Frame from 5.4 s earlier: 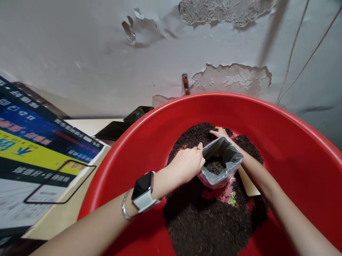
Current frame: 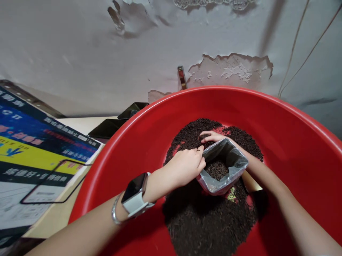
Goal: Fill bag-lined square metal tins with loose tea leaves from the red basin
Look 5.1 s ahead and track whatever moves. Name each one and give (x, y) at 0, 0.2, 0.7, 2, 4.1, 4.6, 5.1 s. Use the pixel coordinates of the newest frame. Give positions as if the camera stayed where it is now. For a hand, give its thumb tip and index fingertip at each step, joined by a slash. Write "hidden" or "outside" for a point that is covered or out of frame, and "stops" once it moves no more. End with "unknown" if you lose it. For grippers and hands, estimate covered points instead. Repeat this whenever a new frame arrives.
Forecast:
bag-lined square metal tin: (221, 169) (221, 169) (221, 169) (188, 145) (190, 147) (192, 147) (194, 147)
left hand: (202, 158)/(203, 149) (203, 158)/(203, 149) (203, 157)/(202, 157) (172, 142)/(168, 150) (174, 142)/(168, 145) unknown
right hand: (202, 137)/(200, 135) (208, 121)/(206, 117) (221, 136)/(205, 129) (212, 137)/(212, 130) (182, 125)/(184, 121) (219, 158)/(209, 137) (212, 133)/(213, 130)

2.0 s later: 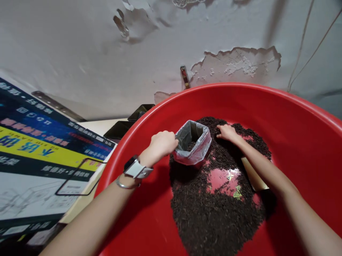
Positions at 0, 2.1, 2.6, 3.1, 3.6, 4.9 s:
bag-lined square metal tin: (192, 144) (194, 145) (196, 145) (198, 145) (207, 149) (206, 148)
right hand: (217, 135)/(216, 128) (185, 124)/(187, 120) (224, 156)/(214, 135) (217, 131)/(218, 128) (194, 121)/(195, 117) (210, 128)/(208, 125)

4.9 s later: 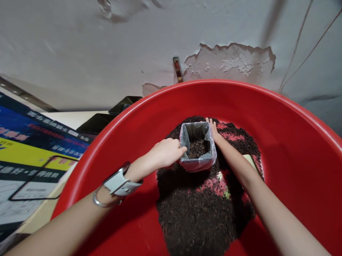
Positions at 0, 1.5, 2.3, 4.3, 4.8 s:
left hand: (184, 146)/(177, 156) (184, 147)/(178, 157) (184, 148)/(178, 156) (188, 147)/(186, 148) (186, 148)/(185, 149)
right hand: (203, 127)/(201, 123) (208, 135)/(209, 125) (196, 90)/(196, 105) (217, 155)/(220, 142) unknown

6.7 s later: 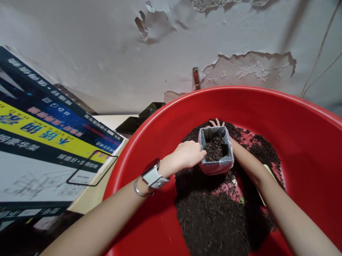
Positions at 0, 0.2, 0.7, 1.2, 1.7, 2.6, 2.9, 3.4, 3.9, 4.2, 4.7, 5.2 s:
right hand: (209, 134)/(208, 129) (220, 128)/(220, 123) (223, 134)/(223, 131) (208, 132)/(204, 125) (240, 149)/(240, 130) (219, 134)/(220, 130) (222, 121)/(222, 122) (203, 131)/(202, 126) (241, 153)/(247, 150) (237, 135)/(238, 128) (221, 139)/(221, 132) (223, 119)/(224, 121)

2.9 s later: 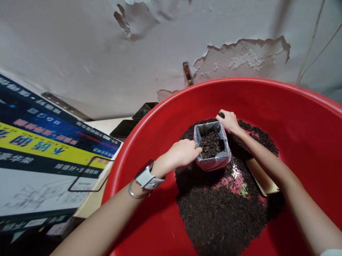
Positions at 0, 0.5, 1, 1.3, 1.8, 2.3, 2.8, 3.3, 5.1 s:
bag-lined square metal tin: (212, 146) (212, 148) (211, 146) (211, 146) (211, 146) (211, 146) (211, 149) (207, 144) (204, 135)
left hand: (199, 148)/(193, 155) (199, 148)/(193, 158) (198, 148)/(192, 155) (197, 148)/(192, 156) (198, 148)/(192, 156) (198, 148)/(192, 156) (199, 148)/(193, 157) (193, 144)/(189, 155) (190, 136)/(187, 145)
right hand: (217, 116)/(217, 117) (196, 129)/(195, 123) (238, 147)/(245, 142) (233, 128)/(235, 122) (218, 134)/(218, 127) (218, 114)/(219, 115) (190, 123)/(193, 125) (220, 108)/(213, 125) (219, 127)/(222, 120)

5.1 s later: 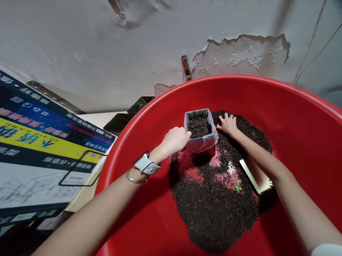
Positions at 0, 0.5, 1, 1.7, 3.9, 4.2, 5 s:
left hand: (187, 132)/(184, 141) (191, 138)/(186, 147) stops
right hand: (217, 124)/(220, 117) (214, 110)/(216, 105) (193, 108)/(192, 106) (212, 127)/(214, 119) (214, 132)/(214, 127) (216, 128)/(219, 124) (200, 102)/(198, 101)

